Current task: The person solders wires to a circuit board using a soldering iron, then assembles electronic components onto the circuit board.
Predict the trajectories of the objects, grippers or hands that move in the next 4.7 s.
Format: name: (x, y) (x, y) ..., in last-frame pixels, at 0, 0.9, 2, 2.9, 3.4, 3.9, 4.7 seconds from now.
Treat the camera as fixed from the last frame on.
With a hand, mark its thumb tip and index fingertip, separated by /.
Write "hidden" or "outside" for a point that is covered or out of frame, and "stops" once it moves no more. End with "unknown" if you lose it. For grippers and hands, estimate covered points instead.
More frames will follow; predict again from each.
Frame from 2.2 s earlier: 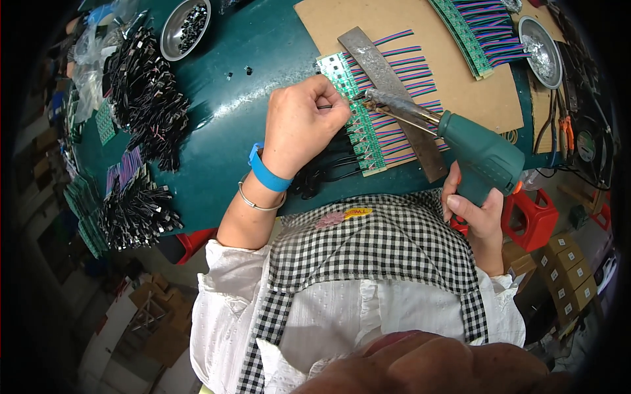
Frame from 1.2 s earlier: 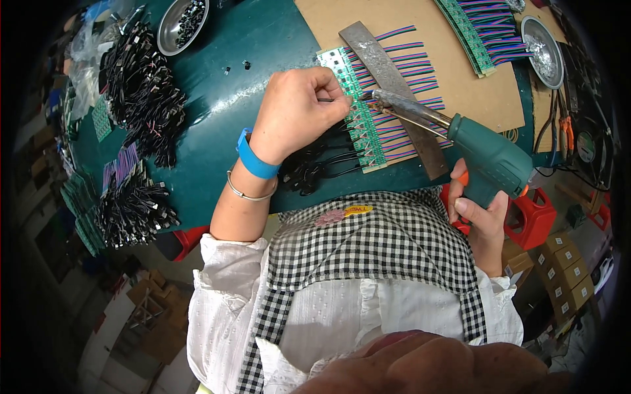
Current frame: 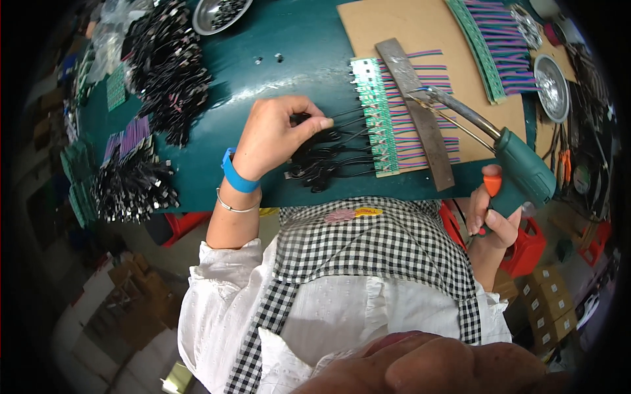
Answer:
green soldering gun: (521, 167) (524, 159) (502, 132) (487, 108) (473, 102) (482, 117) (489, 164)
black USB cable: hidden (195, 107) (318, 94) (325, 90) (329, 95) (364, 106) (283, 94)
left hand: (328, 124)/(321, 115) (186, 99)/(182, 92) (375, 134)/(371, 131) (389, 149)/(388, 146) (390, 145)/(389, 144) (363, 119)/(360, 117) (367, 92)/(358, 90)
right hand: (493, 213)/(486, 162) (495, 204)/(490, 151) (451, 177)/(464, 122) (423, 149)/(446, 98) (417, 150)/(433, 101) (424, 161)/(441, 113) (459, 206)/(467, 165)

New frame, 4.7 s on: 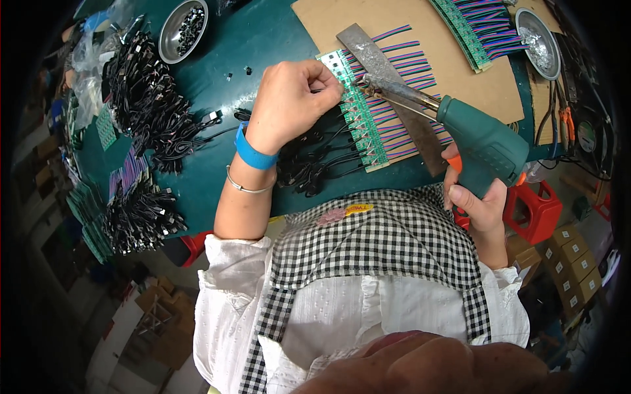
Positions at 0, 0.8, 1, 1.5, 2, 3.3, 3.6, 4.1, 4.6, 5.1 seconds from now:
green soldering gun: (480, 138) (494, 132) (492, 135) (486, 142) (489, 140) (509, 130) (498, 107) (469, 107) (452, 89) (450, 83)
black USB cable: (244, 115) (242, 115) (243, 115) (246, 115) (246, 116) (270, 110) stops
black USB cable: hidden hidden hidden hidden hidden (308, 135) (300, 126) (398, 139) (355, 140) (340, 142)
left hand: (337, 87)/(329, 86) (339, 86)/(330, 86) (341, 86)/(331, 85) (342, 91)/(332, 89) (341, 91)/(333, 89) (292, 132)/(290, 126) (287, 134)/(293, 127) (390, 139)/(391, 143) (377, 141)/(373, 139) (370, 140)/(368, 141)
right hand: (454, 188)/(457, 143) (463, 183)/(464, 135) (463, 185)/(464, 137) (460, 191)/(463, 144) (457, 189)/(460, 146) (477, 184)/(472, 130) (450, 169)/(456, 108) (400, 148)/(427, 90) (416, 133)/(425, 114) (402, 138)/(408, 127)

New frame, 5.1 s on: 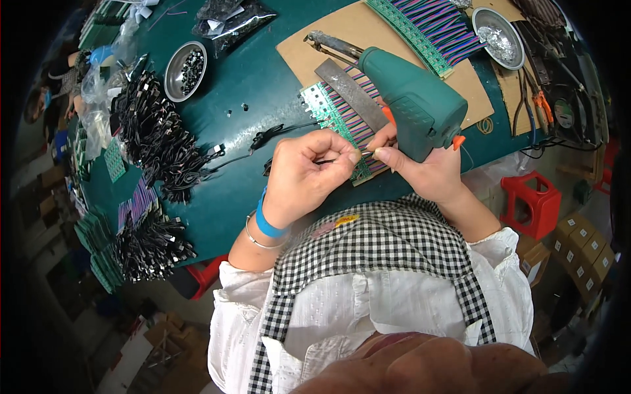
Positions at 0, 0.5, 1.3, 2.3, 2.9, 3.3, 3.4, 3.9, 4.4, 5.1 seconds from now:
green soldering gun: (412, 96) (407, 101) (449, 127) (457, 124) (456, 130) (447, 136) (448, 136) (462, 125) (478, 118) (476, 112)
black USB cable: (326, 161) (336, 167) (300, 109) (301, 107) (254, 146) (254, 145) (254, 144) (253, 145) (273, 133) (273, 133)
left hand: (352, 156)/(350, 157) (354, 165)/(354, 168) (319, 109)/(312, 112) (318, 110)/(312, 111) (322, 114)/(314, 115) (322, 115)/(313, 117) (322, 114)/(313, 117) (322, 113)/(313, 118) (284, 145)/(279, 140) (249, 156)/(241, 153)
right hand: (378, 150)/(382, 140) (377, 147)/(382, 114) (431, 180)/(429, 138) (440, 173)/(436, 132) (438, 182)/(435, 138) (430, 185)/(429, 146) (429, 185)/(428, 148) (442, 176)/(436, 134) (456, 172)/(449, 126) (453, 172)/(444, 122)

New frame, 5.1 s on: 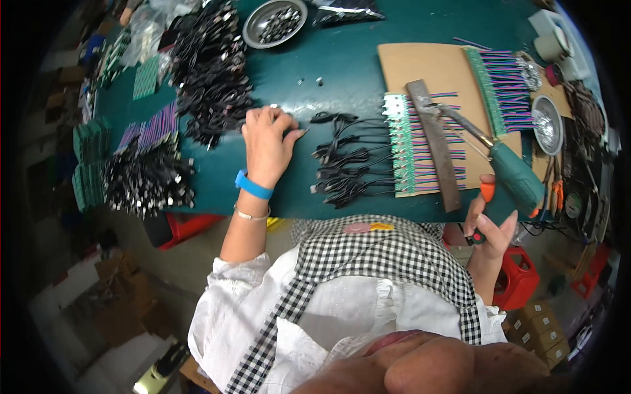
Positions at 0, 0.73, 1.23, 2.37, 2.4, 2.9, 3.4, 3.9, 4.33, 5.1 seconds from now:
green soldering gun: (515, 175) (469, 138) (476, 142) (475, 133) (474, 133) (483, 128) (482, 134) (482, 138) (480, 134) (489, 151)
black USB cable: (301, 129) (421, 173) (330, 164) (389, 165) (389, 167) (393, 167) (393, 162) (391, 165) (387, 162) (363, 134)
left hand: (297, 132)/(292, 125) (417, 183)/(421, 176) (420, 181)/(418, 173) (416, 166)/(411, 168) (417, 166)/(412, 168) (418, 169)/(414, 165) (420, 164)/(413, 163) (418, 167)/(412, 166) (414, 165)/(410, 162) (389, 141)/(382, 141)
right hand: (483, 215)/(486, 174) (429, 174)/(436, 163) (432, 168)/(444, 150) (428, 170)/(444, 134) (428, 166)/(445, 131) (435, 164)/(450, 129) (434, 164)/(454, 128) (432, 167)/(454, 132) (432, 165)/(451, 129) (438, 184)/(454, 152)

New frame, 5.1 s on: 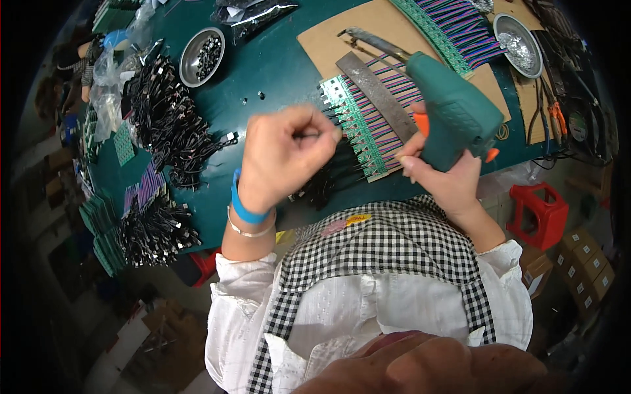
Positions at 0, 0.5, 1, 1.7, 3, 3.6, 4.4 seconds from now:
green soldering gun: (453, 98) (470, 125) (458, 130) (470, 122) (461, 132) (482, 117) (502, 105)
black USB cable: (304, 135) (311, 97) (314, 97) (316, 96) (255, 135) (254, 135) (284, 129)
left hand: (333, 132)/(327, 133) (331, 96)/(325, 98) (329, 96)/(324, 97) (329, 96)/(323, 98) (332, 97)/(326, 96) (334, 97)/(327, 95) (227, 152)/(229, 140)
right hand: (405, 157)/(412, 114) (441, 172)/(441, 131) (435, 178)/(435, 149) (445, 173)/(444, 132) (442, 179)/(442, 147) (458, 167)/(454, 124) (476, 162)/(468, 109)

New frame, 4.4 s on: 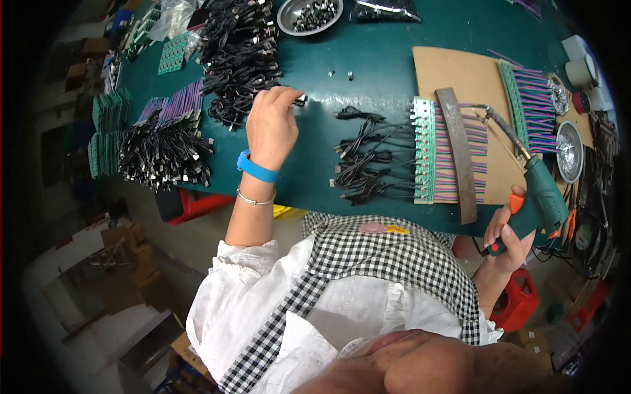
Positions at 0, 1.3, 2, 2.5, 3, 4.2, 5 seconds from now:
green soldering gun: (543, 192) (525, 178) (510, 150) (553, 176) (510, 155) (521, 190) (504, 185)
black USB cable: (295, 100) (357, 120) (463, 173) (455, 173) (463, 179) (404, 98) (406, 100)
left hand: (294, 109)/(303, 99) (347, 119)/(349, 121) (444, 174)/(445, 173) (442, 177)/(441, 179) (440, 181)/(448, 180) (415, 108)/(406, 108) (413, 108)/(406, 108)
right hand: (508, 225)/(516, 182) (494, 216)/(500, 173) (464, 177)/(472, 164) (496, 170)/(526, 150) (462, 178)/(468, 174) (488, 219)/(500, 184) (472, 215)/(483, 187)

